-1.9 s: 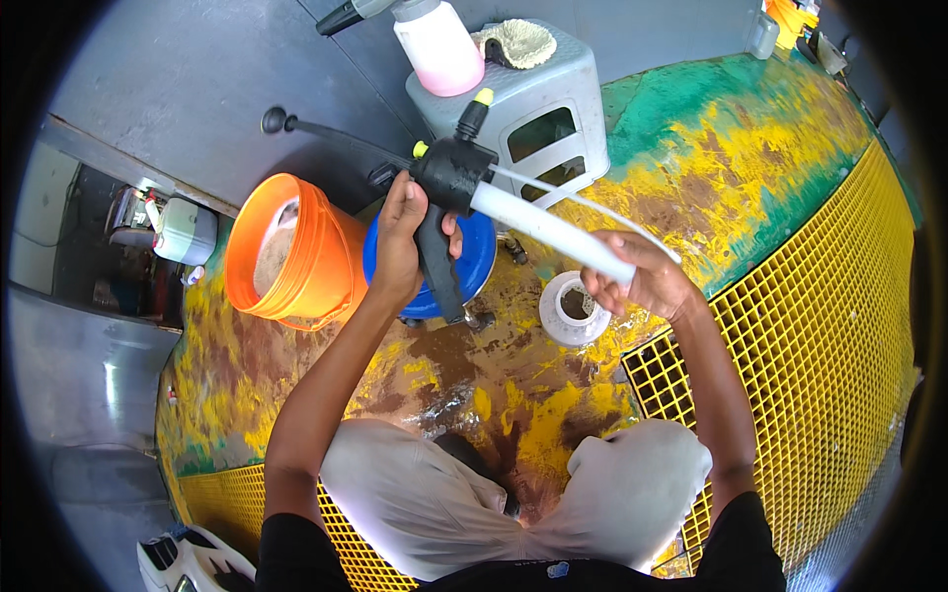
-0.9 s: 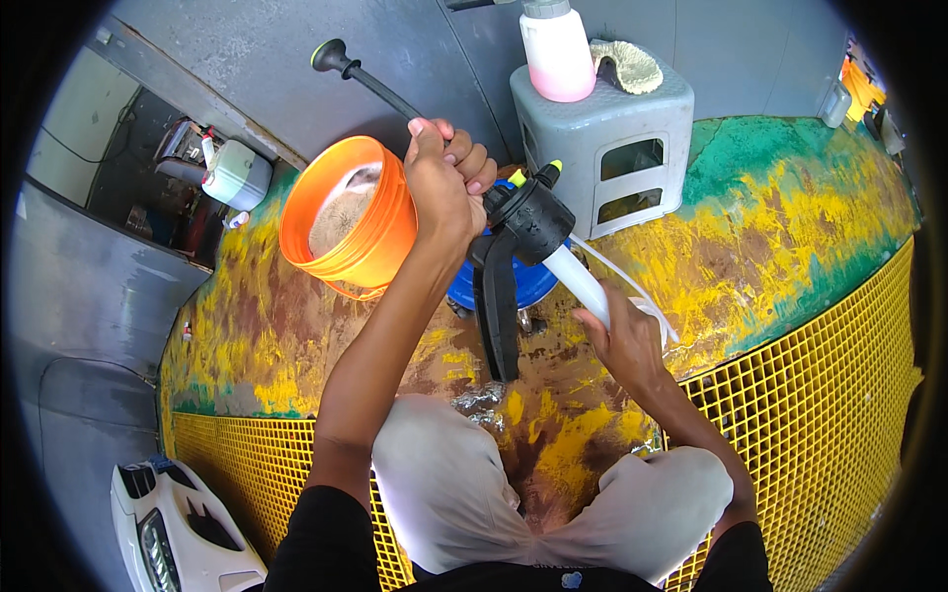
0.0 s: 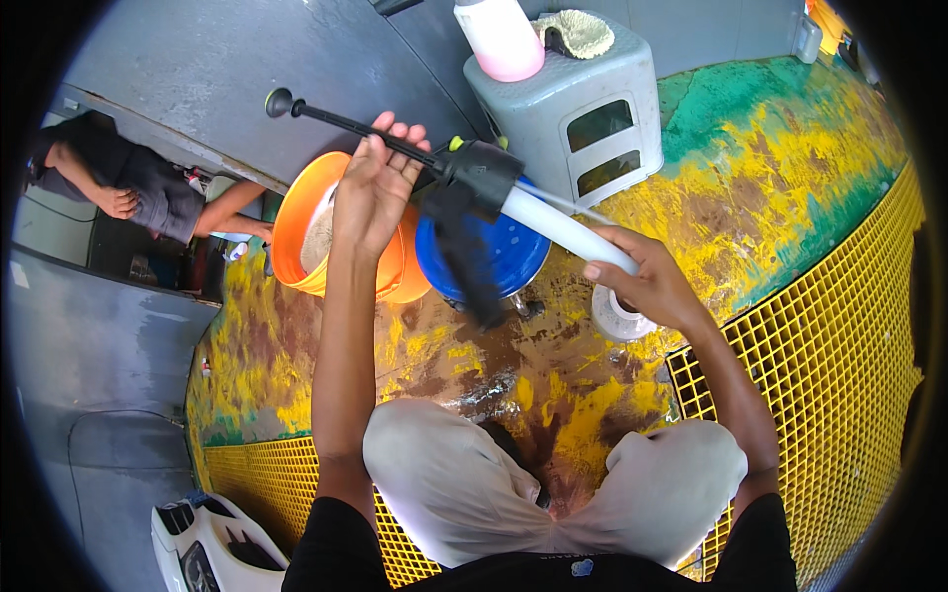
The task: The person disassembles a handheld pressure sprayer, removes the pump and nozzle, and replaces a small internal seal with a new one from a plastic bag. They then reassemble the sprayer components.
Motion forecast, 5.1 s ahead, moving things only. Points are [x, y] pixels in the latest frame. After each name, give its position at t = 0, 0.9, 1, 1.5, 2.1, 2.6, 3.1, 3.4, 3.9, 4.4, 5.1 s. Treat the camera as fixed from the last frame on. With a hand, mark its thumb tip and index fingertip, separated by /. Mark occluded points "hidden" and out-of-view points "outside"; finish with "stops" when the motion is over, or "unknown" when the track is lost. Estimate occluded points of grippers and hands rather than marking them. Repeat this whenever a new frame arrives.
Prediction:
black sprayer head with handle, nozzle and dip tube: [480, 178] [506, 185] [500, 180] [508, 199] [439, 178] [433, 183] [441, 188] [448, 188] [461, 181] [433, 192] [428, 188]
white pump cylinder: [567, 231] [589, 250] [584, 231] [608, 269] [571, 245] [554, 240] [551, 236] [573, 270] [550, 227] [550, 290] [553, 266]
black plunger rod with knob and cap: [364, 130] [385, 96] [386, 102] [411, 108] [387, 132] [387, 149] [398, 146] [410, 123] [402, 118] [404, 114] [394, 135]
left hand: [369, 133]/[389, 122] [511, 197]/[498, 146] [506, 174]/[490, 150] [465, 143]/[503, 160] [418, 144]/[447, 176] [417, 153]/[439, 170] [428, 154]/[448, 180] [431, 150]/[457, 173] [442, 148]/[465, 175] [413, 151]/[442, 169] [413, 158]/[432, 183]
right hand: [588, 270]/[583, 240] [613, 270]/[579, 274] [598, 271]/[586, 245] [622, 276]/[573, 286] [576, 268]/[573, 270] [557, 274]/[560, 242] [548, 270]/[551, 231] [570, 280]/[550, 291] [535, 259]/[561, 244] [544, 280]/[521, 310] [533, 275]/[524, 279]

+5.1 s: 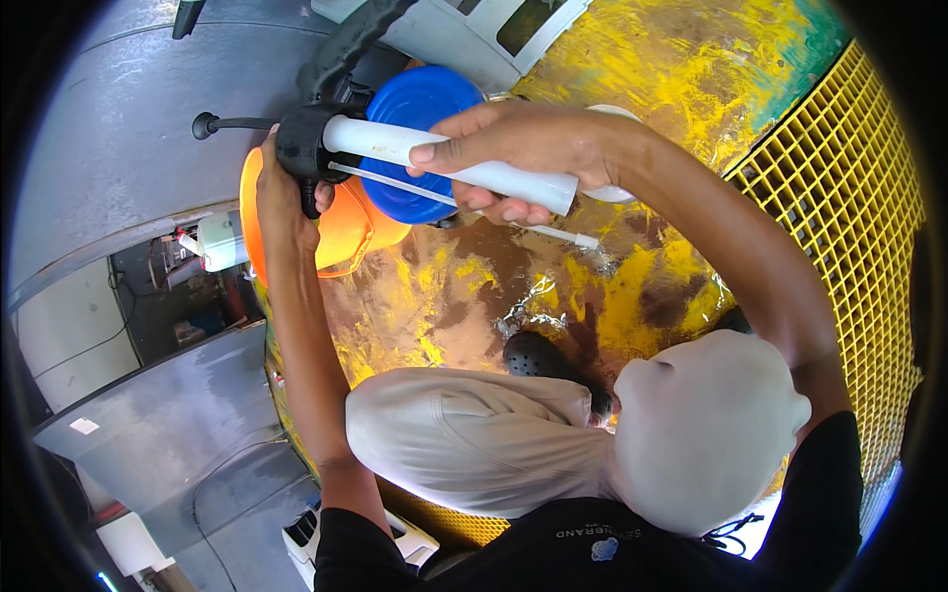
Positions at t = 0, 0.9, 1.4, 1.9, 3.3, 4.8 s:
black sprayer head with handle, nozzle and dip tube: [308, 144] [318, 143] [321, 145] [333, 141] [444, 158] [429, 157]
white pump cylinder: [452, 157] [540, 90] [542, 102] [639, 90] [684, 143] [684, 143]
black plunger rod with knob and cap: [243, 123] [256, 136] [273, 118] [279, 110] [391, 133] [371, 143]
left hand: [274, 128]/[311, 135] [276, 142]/[309, 139] [282, 137]/[325, 125] [288, 133]/[330, 129] [423, 133]/[434, 165] [398, 136]/[408, 145]
right hand: [418, 182]/[434, 186] [604, 137]/[600, 91] [595, 135]/[582, 92] [669, 115]/[669, 90] outside [636, 252]/[627, 245]

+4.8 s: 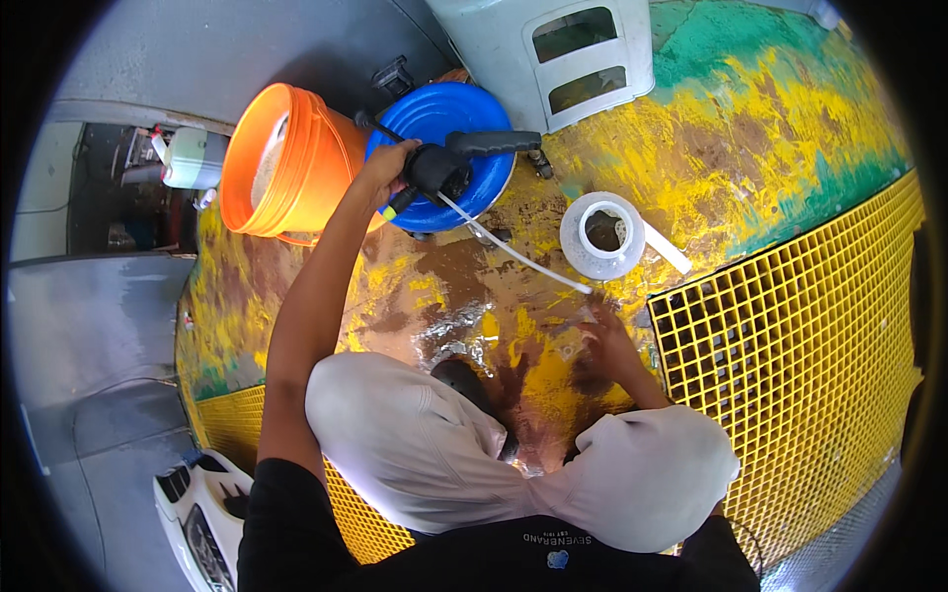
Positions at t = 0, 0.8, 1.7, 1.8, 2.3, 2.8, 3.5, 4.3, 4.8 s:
black sprayer head with handle, nozzle and dip tube: [436, 169] [539, 296] [552, 278] stops
white pump cylinder: [659, 243] [659, 243] [659, 243] [659, 243] [659, 243] [655, 238] [694, 208] [627, 208] [699, 170]
black plunger rod with knob and cap: [388, 132] [385, 147] [405, 157] stops
left hand: [419, 137]/[421, 149] [406, 152]/[418, 163] [399, 137]/[389, 160] [396, 117]/[382, 130] [515, 299]/[498, 291] [539, 309]/[525, 300] [606, 200]/[617, 176] [539, 149]/[550, 146] [423, 126]/[429, 105]
right hand: [587, 323]/[581, 314] [556, 321]/[550, 299] [597, 344]/[599, 320] [604, 332]/[606, 312] [593, 338]/[604, 317] [664, 281]/[674, 267] [700, 260]/[710, 246] [657, 277]/[679, 230] [743, 205]/[739, 198]

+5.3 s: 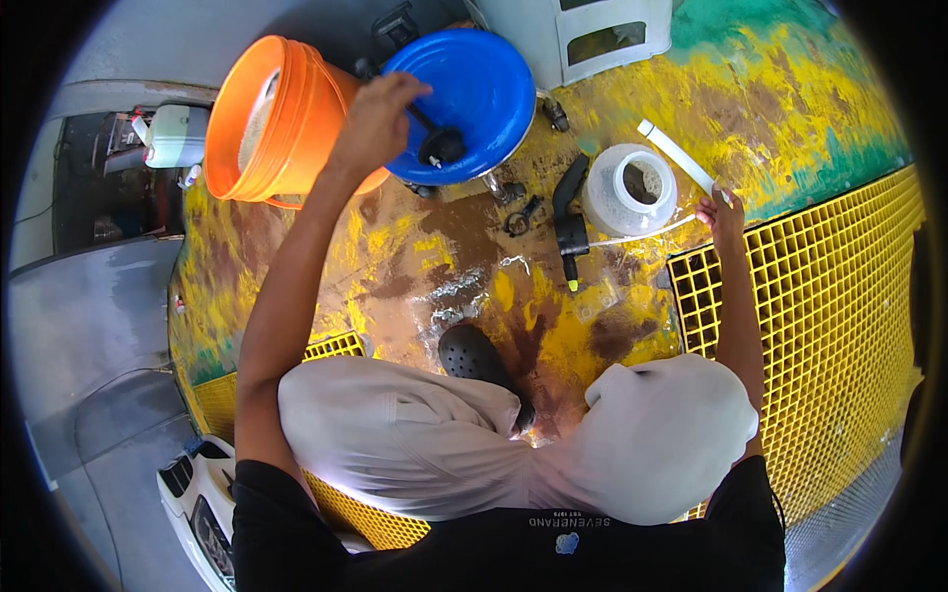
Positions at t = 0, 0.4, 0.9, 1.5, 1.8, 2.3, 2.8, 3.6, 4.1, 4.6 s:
black sprayer head with handle, nozzle and dip tube: [570, 234] [570, 234] [579, 237] [573, 258] [586, 261] [546, 305] [560, 194] [524, 130] [606, 206] [690, 178]
white pump cylinder: [681, 158] [684, 165] [691, 187] [696, 202] [695, 202] [721, 172] [712, 154] [665, 194] [678, 257] [727, 243]
left hand: [404, 108]/[427, 87] [520, 234]/[516, 231] [554, 252]/[588, 221] [563, 258]/[582, 235] [571, 258]/[595, 236] [546, 291]/[555, 285] [534, 165]/[566, 193] [503, 129]/[552, 143] [581, 175]/[616, 220] [657, 134]/[663, 144]
right hand: [715, 185]/[717, 188] [707, 198]/[713, 187] [701, 216]/[712, 203] [699, 221]/[710, 206] [700, 219]/[712, 208] [728, 226]/[716, 227] [749, 221]/[729, 199] [739, 234]/[723, 211] [722, 292]/[706, 266] [748, 270]/[738, 240]

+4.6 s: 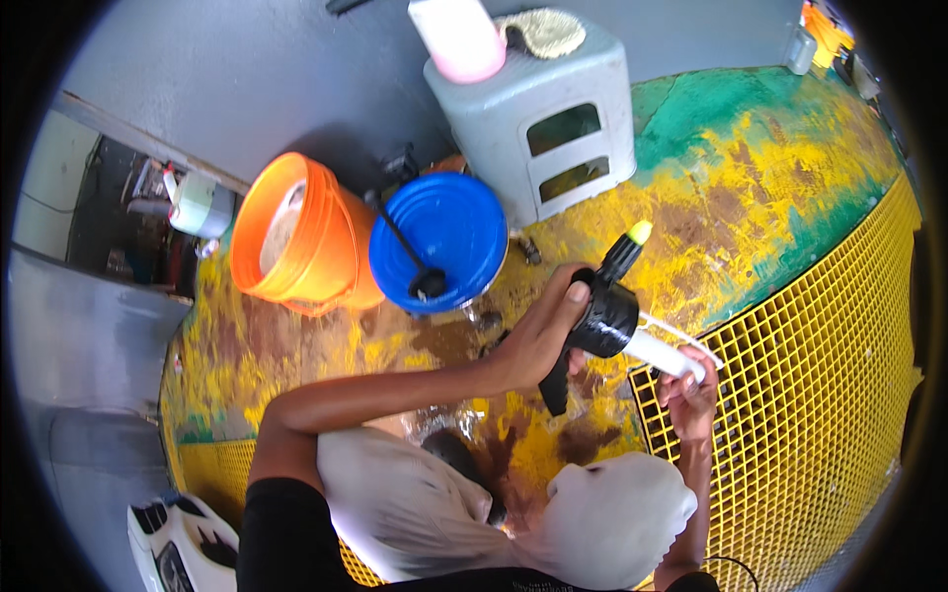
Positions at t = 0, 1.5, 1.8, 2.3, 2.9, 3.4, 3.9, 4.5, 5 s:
black sprayer head with handle, nozzle and dip tube: [601, 315] [312, 452] [325, 415] [439, 426] [496, 451] [478, 467] stops
white pump cylinder: [661, 355] hidden hidden [391, 431] [445, 422] [426, 453] stops
black plunger rod with knob and cap: [400, 238] [400, 238] [400, 238] [400, 238] [410, 236] [408, 293] [325, 386] [245, 400] [239, 390]
left hand: [581, 280]/[597, 282] [260, 402]/[297, 367] [294, 363]/[309, 355] [460, 415]/[439, 410] [515, 464]/[493, 424] [435, 419]/[417, 386] [380, 399]/[389, 384] [317, 414]/[313, 402] [315, 405]/[312, 394]
right hand: [688, 374]/[682, 348] [429, 329]/[428, 305] [577, 304]/[569, 271] [534, 279]/[549, 262] [462, 283]/[443, 255] [475, 362]/[455, 323] [438, 441]/[413, 400] [496, 364]/[488, 336] [500, 352]/[497, 330]

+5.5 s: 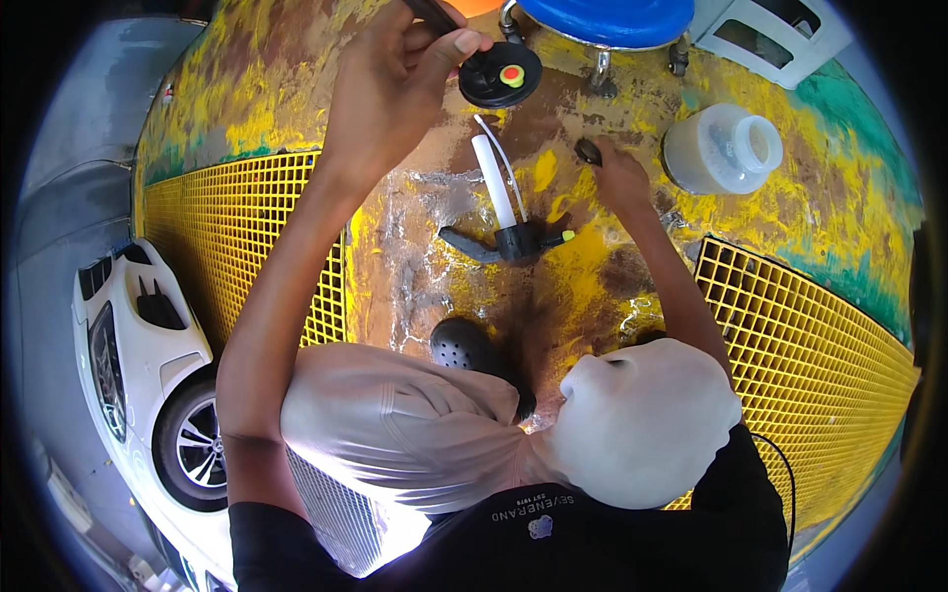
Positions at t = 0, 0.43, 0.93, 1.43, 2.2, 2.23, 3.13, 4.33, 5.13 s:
black sprayer head with handle, nozzle and dip tube: [518, 243] [520, 241] [527, 193] [573, 168] [552, 187] [549, 186] [531, 116] [522, 36] [530, 33]
white pump cylinder: [493, 181] [494, 183] [524, 200] [569, 177] [547, 197] [543, 196] [531, 127] [530, 47] [538, 48]
black plunger rod with knob and cap: [432, 15] [491, 49] [417, 15] outside outside outside outside outside outside
black ring-shaped trigger lever: [588, 151] [610, 221] [610, 221] [610, 221] [610, 221] [610, 221] [610, 221] [554, 55] [548, 63]
left hand: [470, 25]/[462, 13] [496, 28]/[488, 16] [452, 25]/[455, 14] [498, 39]/[511, 37] [569, 95]/[558, 95] [570, 96]/[558, 95] [523, 21]/[489, 66] outside/[461, 26] outside/[473, 7]
right hand: [593, 173]/[597, 147] [553, 249]/[546, 222] [555, 142]/[553, 145] [575, 53]/[565, 69] [553, 58]/[560, 67] [548, 59]/[557, 68] [620, 136]/[618, 120] [577, 111]/[579, 22] [571, 116]/[565, 60]

